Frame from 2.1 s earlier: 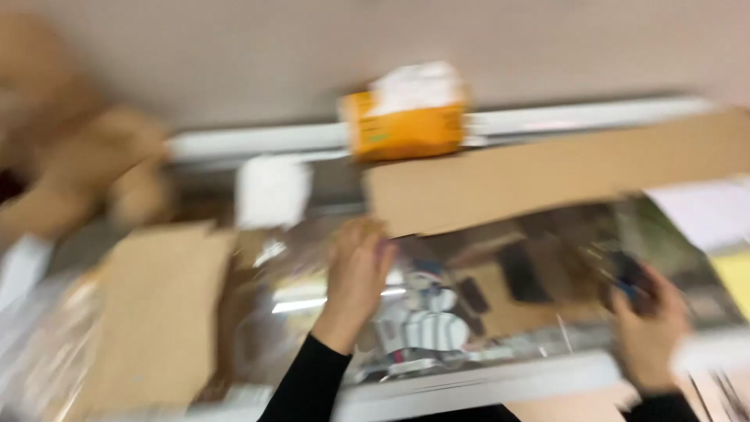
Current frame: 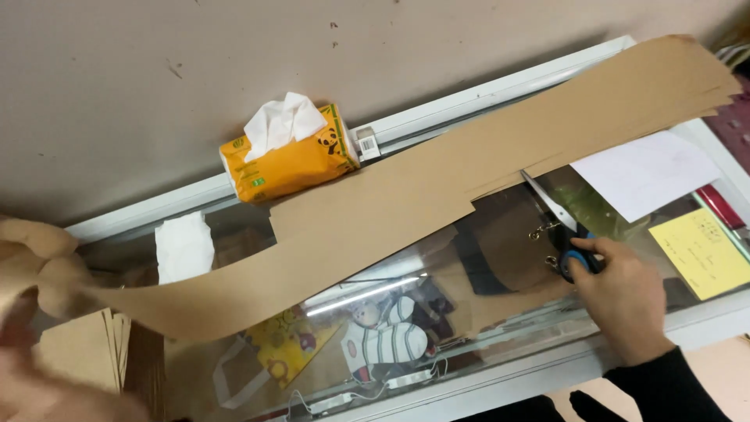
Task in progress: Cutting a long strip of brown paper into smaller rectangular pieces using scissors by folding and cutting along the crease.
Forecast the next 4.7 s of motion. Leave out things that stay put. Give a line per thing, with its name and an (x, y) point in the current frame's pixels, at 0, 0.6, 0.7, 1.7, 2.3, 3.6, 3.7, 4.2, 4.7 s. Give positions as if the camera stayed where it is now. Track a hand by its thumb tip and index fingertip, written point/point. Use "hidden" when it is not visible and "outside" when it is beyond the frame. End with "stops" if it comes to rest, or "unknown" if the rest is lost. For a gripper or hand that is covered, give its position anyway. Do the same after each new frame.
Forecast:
scissors with black and blue handles: (565, 232) (584, 233) stops
brown paper strip: hidden (363, 229) (362, 237) (374, 338) (371, 347) (374, 345) (373, 345) (380, 339) (399, 324)
right hand: (573, 264)/(573, 243) (489, 214)/(490, 199) (480, 206)/(485, 192) (485, 298)/(482, 293) (484, 312)/(484, 287) (489, 313)/(483, 284) (489, 315)/(482, 284) (495, 315)/(485, 286) (509, 306)/(502, 281)

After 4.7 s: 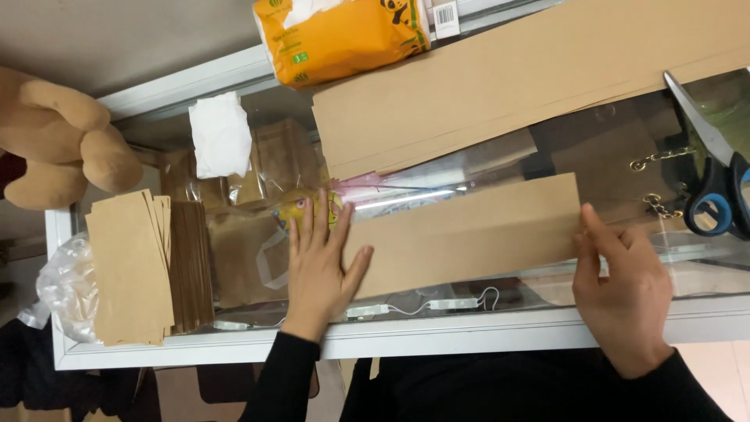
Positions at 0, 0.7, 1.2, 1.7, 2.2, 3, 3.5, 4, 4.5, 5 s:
brown paper strip: (445, 240) (442, 231) (441, 226) (441, 232) (428, 237) (432, 236) (435, 235) stops
left hand: (369, 248)/(351, 200) (327, 202)/(280, 185) (333, 202)/(286, 185) (394, 237)/(358, 191) (344, 237)/(300, 208) (361, 242)/(318, 217) (412, 243)/(386, 205) (413, 236)/(396, 195) (411, 253)/(397, 209) (420, 253)/(403, 208)
right hand: (585, 242)/(586, 211) (555, 217)/(573, 176) (417, 238)/(421, 189) (517, 212)/(542, 158) (518, 213)/(544, 160) (500, 226)/(514, 179) (447, 235)/(445, 192) (452, 234)/(448, 190) (457, 237)/(447, 194) (456, 243)/(448, 201)

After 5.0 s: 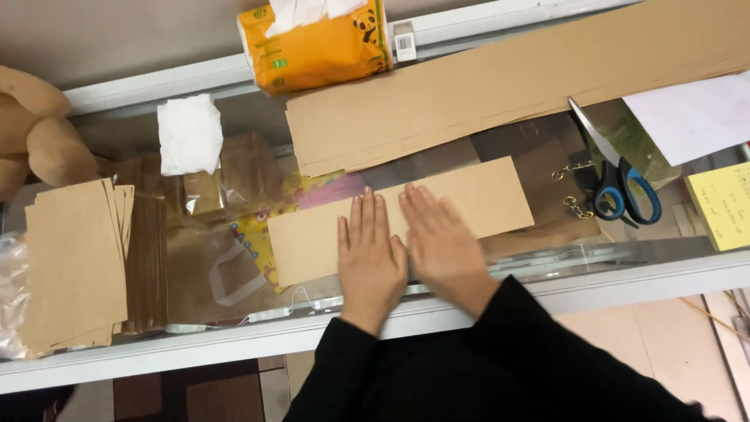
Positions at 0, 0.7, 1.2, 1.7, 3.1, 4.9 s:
scissors with black and blue handles: (615, 168) (615, 168) (615, 168) (615, 168) (615, 168) (464, 234)
brown paper strip: (401, 222) (395, 226) (395, 224) (392, 222) (377, 134) (302, 184)
left hand: (387, 243)/(372, 202) (315, 247)/(291, 212) (329, 245)/(312, 204) (313, 244)/(292, 208) (325, 238)/(318, 244) (304, 194)/(342, 191)
right hand: (419, 234)/(411, 196) (486, 197)/(491, 158) (485, 201)/(485, 160) (484, 197)/(482, 157) (564, 189)/(579, 162) (471, 255)/(461, 250)

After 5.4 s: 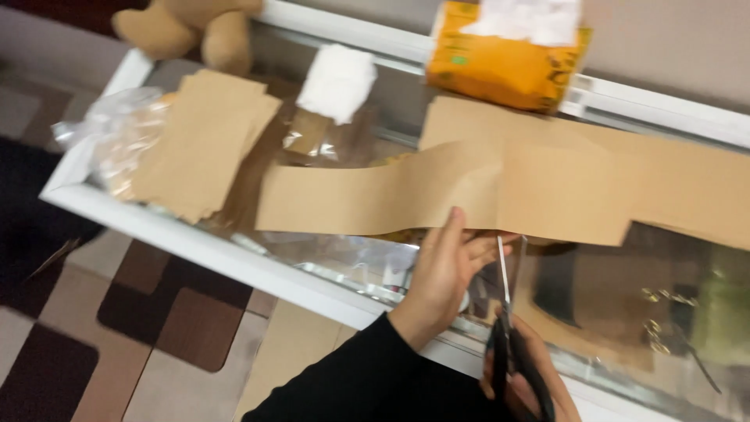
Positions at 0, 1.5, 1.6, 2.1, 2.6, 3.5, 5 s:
scissors with black and blue handles: (509, 322) (512, 290) (509, 275) (502, 270) (504, 280) (508, 280) (514, 268)
brown paper strip: (457, 193) (449, 197) (443, 194) (426, 192) (466, 200) stops
left hand: (457, 211)/(477, 218) (473, 222)/(484, 247) (473, 220)/(488, 220) (459, 217)/(480, 215) (469, 225)/(473, 246) (465, 227)/(482, 261) (466, 232)/(484, 268)
right hand: (520, 374)/(499, 311) (519, 327)/(496, 299) (525, 315)/(499, 316) (509, 302)/(496, 306) (509, 335)/(502, 284) (504, 332)/(502, 285) (512, 319)/(498, 279)

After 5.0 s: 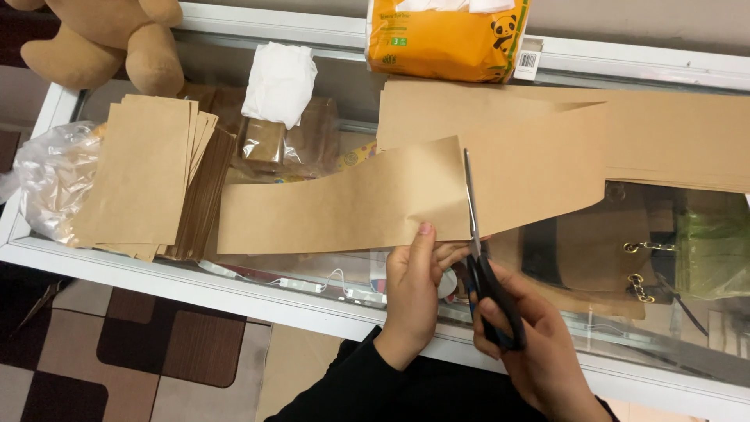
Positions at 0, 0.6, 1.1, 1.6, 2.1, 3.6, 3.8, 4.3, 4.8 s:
scissors with black and blue handles: (479, 253) (476, 252) (484, 242) (658, 225) (686, 265) (693, 268) stops
brown paper strip: (422, 193) (422, 196) (422, 196) (349, 213) (532, 250) (458, 253) (434, 259) (475, 299) (475, 290)
left hand: (428, 222)/(451, 256) (425, 224)/(442, 260) (429, 225)/(471, 246) (437, 236)/(444, 245) (511, 304)/(516, 294) (399, 231)/(419, 204) (404, 220)/(405, 220) (480, 278)/(450, 216) (461, 267)/(462, 276)
right hand: (486, 304)/(470, 262) (482, 305)/(471, 260) (488, 291)/(476, 247) (624, 275)/(673, 242) (681, 298)/(699, 273) (491, 312)/(475, 311) (469, 325)/(474, 334) (516, 272)/(529, 248) (507, 258)/(505, 254)

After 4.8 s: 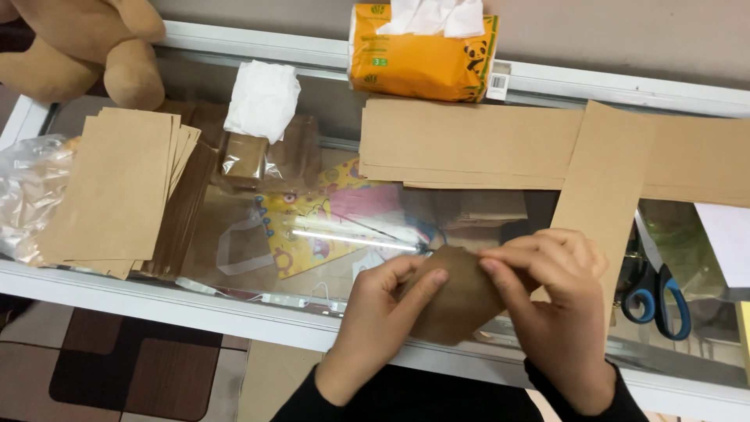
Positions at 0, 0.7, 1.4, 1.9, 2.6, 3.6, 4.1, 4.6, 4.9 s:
scissors with black and blue handles: (652, 272) (652, 272) (652, 272) (652, 272) (652, 272) (652, 272) (649, 276) (645, 280) (665, 283)
brown paper strip: (455, 295) (397, 268) (393, 259) (393, 259) (395, 257) (393, 255) (391, 256) (462, 270) (408, 179)
left hand: (441, 274)/(442, 283) (446, 277)/(441, 238) (387, 251)/(355, 206) (377, 240)/(332, 203) (380, 241)/(328, 208) (376, 271)/(360, 212) (367, 273)/(357, 224) (406, 271)/(388, 271) (388, 214)/(390, 214)
right hand: (484, 264)/(482, 260) (457, 257)/(457, 262) (458, 255)/(458, 263) (470, 248)/(474, 235) (398, 271)/(434, 221) (426, 283)/(464, 221) (660, 311)/(671, 294) (639, 309)/(671, 289) (680, 316)/(677, 295)

